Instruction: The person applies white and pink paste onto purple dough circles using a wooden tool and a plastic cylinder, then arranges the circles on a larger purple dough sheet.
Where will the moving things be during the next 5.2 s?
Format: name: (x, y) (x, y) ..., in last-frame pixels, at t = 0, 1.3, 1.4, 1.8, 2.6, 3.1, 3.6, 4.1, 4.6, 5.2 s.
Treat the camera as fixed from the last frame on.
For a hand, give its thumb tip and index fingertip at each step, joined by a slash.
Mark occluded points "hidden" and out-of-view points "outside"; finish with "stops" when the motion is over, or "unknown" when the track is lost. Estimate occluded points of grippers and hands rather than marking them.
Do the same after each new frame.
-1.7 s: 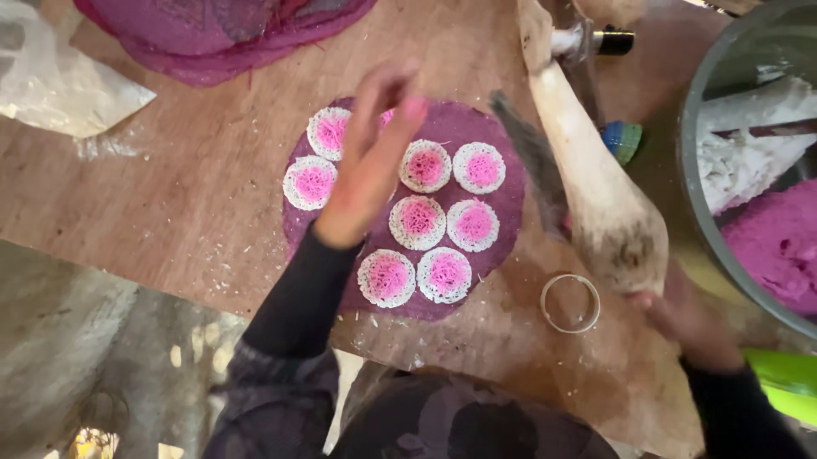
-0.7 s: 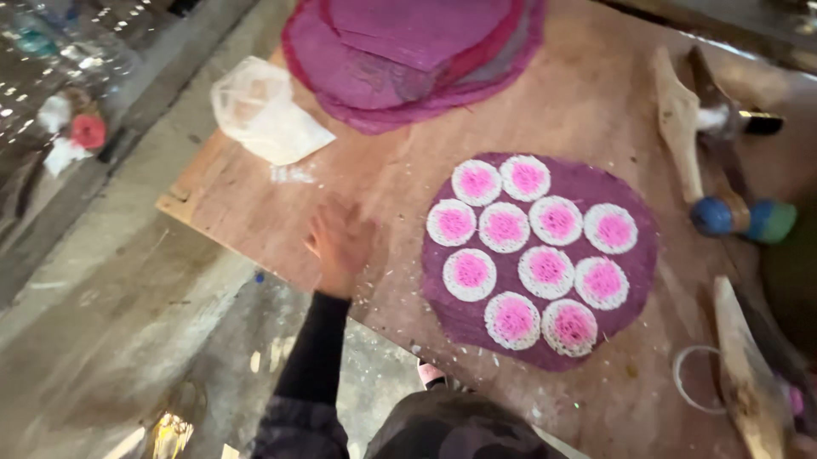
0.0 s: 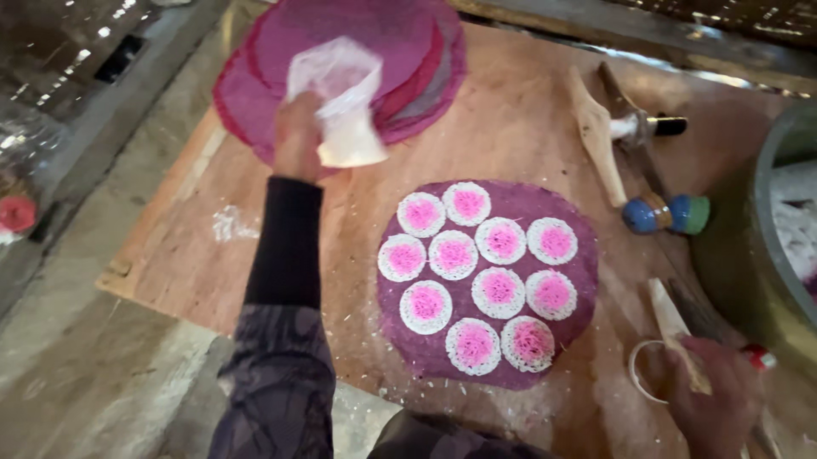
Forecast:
dark wooden press barrel with red nozzle: (717, 338) (734, 369) stops
purple mat with pink and white circles: (488, 280) (494, 260) (494, 260) (494, 266) (245, 232) (246, 212) (246, 229) stops
purple mat with flower print: (351, 28) (351, 28) (351, 28) (351, 28) (351, 28) (351, 28) outside (313, 48) (494, 278) (540, 291)
clear plastic bag of white powder: (340, 105) (455, 79) stops
left hand: (311, 94)/(313, 109) (389, 285)/(373, 279) (388, 283)/(372, 277) (394, 290)/(365, 261) (123, 231)/(90, 187) (123, 227)/(74, 194) (141, 241)/(106, 229) (250, 269)/(242, 271) (405, 309)/(375, 261) (454, 305)/(423, 268)
right hand: (673, 349)/(684, 347) (582, 229)/(593, 217) (580, 228)/(590, 215) (583, 235)/(591, 230) (344, 187)/(345, 179) (360, 188)/(366, 179) (312, 62)/(318, 60) (396, 97)/(390, 88) (541, 395)/(526, 372) outside/(797, 425)

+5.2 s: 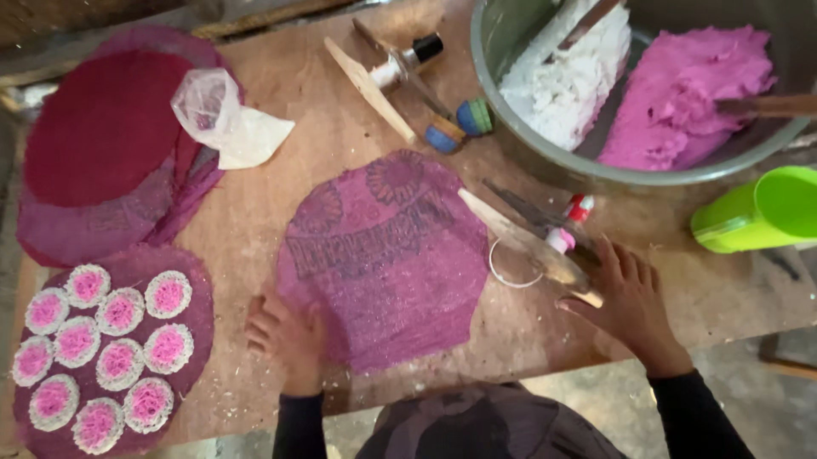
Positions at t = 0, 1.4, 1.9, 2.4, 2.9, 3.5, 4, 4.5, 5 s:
pale wooden press plunger with white cylinder: (534, 249) (534, 249) (533, 244) (306, 292) (318, 293) (329, 290) (298, 293) (310, 297) (332, 263)
dark wooden press barrel with red nozzle: (562, 232) (562, 232) (556, 226) (295, 321) (313, 325) (322, 321) (262, 313) (287, 322) (309, 292)
left hand: (316, 300)/(267, 286) (306, 354)/(299, 350) (314, 293)/(277, 260) (120, 311)/(170, 253) (175, 297)/(219, 306) (209, 293)/(238, 307) (182, 289)/(211, 306) (204, 295)/(227, 309) (332, 302)/(316, 251)
right hand: (565, 303)/(604, 236) (445, 293)/(434, 280) (541, 287)/(572, 252) (405, 270)/(413, 288) (388, 275)/(418, 287) (388, 275)/(436, 276) (353, 287)/(397, 279) (360, 286)/(398, 284) (393, 265)/(413, 270)

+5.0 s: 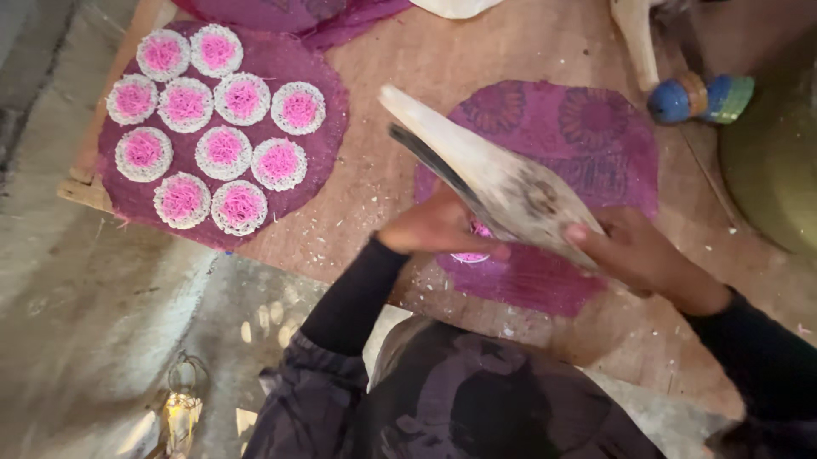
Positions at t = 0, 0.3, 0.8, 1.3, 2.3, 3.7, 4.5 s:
pale wooden press plunger with white cylinder: (530, 198) (473, 178) (458, 177) (482, 207) outside (601, 279) (650, 247)
dark wooden press barrel with red nozzle: (483, 212) (432, 206) (429, 210) (473, 241) (539, 265) (497, 198) (517, 210)
thin white ring mold: (470, 238) (470, 238) (474, 247) (526, 269) stops
left hand: (501, 235)/(510, 173) (489, 208)/(481, 177) (481, 218)/(472, 188) (492, 225)/(490, 198) (523, 288)/(542, 247) (507, 224)/(491, 207) (517, 219)/(518, 200)
right hand: (574, 231)/(574, 242) (503, 258)/(507, 214) (479, 277)/(491, 214) (605, 262)/(636, 213) outside (662, 223)/(650, 195) outside

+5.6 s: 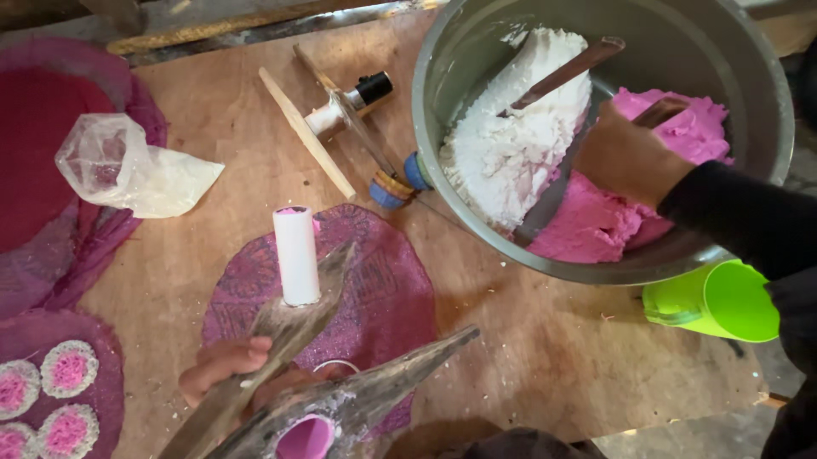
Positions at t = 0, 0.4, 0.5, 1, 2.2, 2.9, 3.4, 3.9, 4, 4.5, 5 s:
pale wooden press plunger with white cylinder: (287, 329) (289, 345) (283, 351) (295, 326) (201, 326) (262, 356) (341, 452) (396, 337) (368, 357) (309, 371) (296, 370)
dark wooden press barrel with red nozzle: (313, 427) (310, 447) (302, 451) (354, 381) (281, 345) (137, 411) (186, 405) (285, 430) (280, 437) (314, 407) (289, 411)
wooden spatula with pink paste: (632, 134) (634, 197) (642, 208) (620, 286) outside (792, 229) (669, 351) hidden hidden hidden hidden
left hand: (324, 363)/(256, 361) (302, 386)/(247, 368) (291, 388)/(241, 371) (344, 328)/(298, 317) (277, 312)/(207, 320) (114, 387)/(150, 343) (238, 371)/(233, 342) (325, 430)/(291, 398) (331, 448)/(296, 405) (345, 416)/(320, 384) (74, 430)/(136, 401)
right hand: (600, 159)/(611, 160) (596, 218)/(606, 222) (603, 232)/(607, 231) (663, 253)/(658, 234) (433, 376)/(432, 348) (702, 193)/(714, 195) (402, 424)/(328, 449) (402, 403)/(395, 313) (387, 432)/(378, 331) (371, 430)/(356, 364) (380, 352)/(402, 362)

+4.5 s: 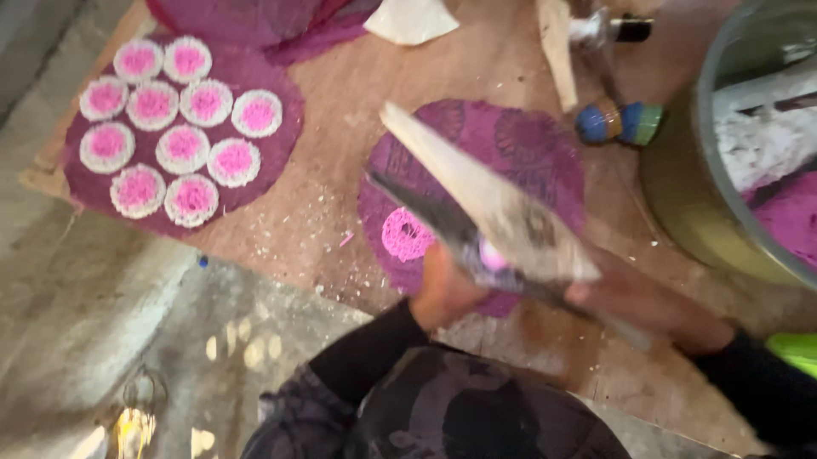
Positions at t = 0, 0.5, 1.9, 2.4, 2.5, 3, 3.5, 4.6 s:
pale wooden press plunger with white cylinder: (517, 223) (500, 217) (475, 231) (491, 238) (495, 234) (484, 206) (445, 198) (611, 233)
dark wooden press barrel with red nozzle: (485, 259) (471, 248) (448, 251) (441, 243) (448, 240) (439, 222) (409, 229) (553, 256)
thin white ring mold: (464, 266) (464, 266) (464, 266) (464, 266) (464, 266) (464, 266) (469, 265) (534, 271)
left hand: (515, 280)/(498, 244) (326, 153)/(389, 157) (352, 166)/(366, 197) (374, 175)/(388, 203) (378, 160)/(393, 192) (486, 241)/(478, 192) (464, 231)/(455, 202) (541, 258)/(547, 225)
right hand: (567, 294)/(551, 243) (560, 250)/(553, 276) (519, 262)/(531, 257) (531, 267)/(539, 256) (539, 267)/(548, 256) (529, 257)/(516, 268) (468, 294)/(472, 241) (612, 141)/(693, 52)

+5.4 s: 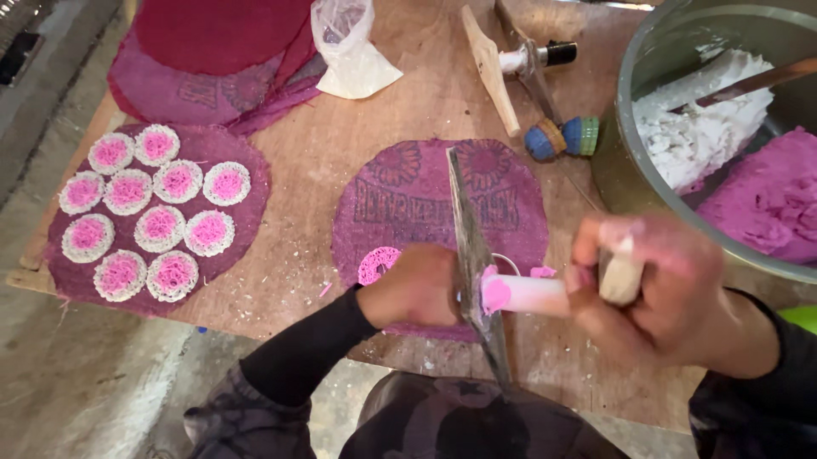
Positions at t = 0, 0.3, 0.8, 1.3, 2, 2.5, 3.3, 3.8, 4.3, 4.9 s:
pale wooden press plunger with white cylinder: (615, 283) (739, 255) (490, 196) (489, 202) (506, 183) (512, 174) (501, 187) (522, 161) (491, 135) (429, 116)
dark wooden press barrel with red nozzle: (475, 287) (490, 285) (459, 305) (503, 275) (528, 274) (537, 271) (529, 266) (550, 225) (527, 198) (481, 147)
wooden spatula with pink paste: hidden hidden outside outside outside outside outside (775, 226) (809, 257) (633, 268)
left hand: (470, 309)/(467, 287) (503, 316)/(515, 272) (492, 262)/(466, 220) (524, 249)/(484, 206) (532, 227)/(505, 195) (539, 221)/(512, 188) (536, 222)/(506, 193) (548, 180)/(547, 159) (528, 175)/(526, 145) (461, 162)/(475, 131)
right hand: (601, 262)/(638, 226) (799, 148)/(812, 105) (546, 257)/(542, 244) (601, 289)/(616, 273) outside (799, 174)/(810, 185) outside/(811, 262) (742, 247)/(769, 244) (636, 228)/(635, 201) (610, 286)/(606, 276)

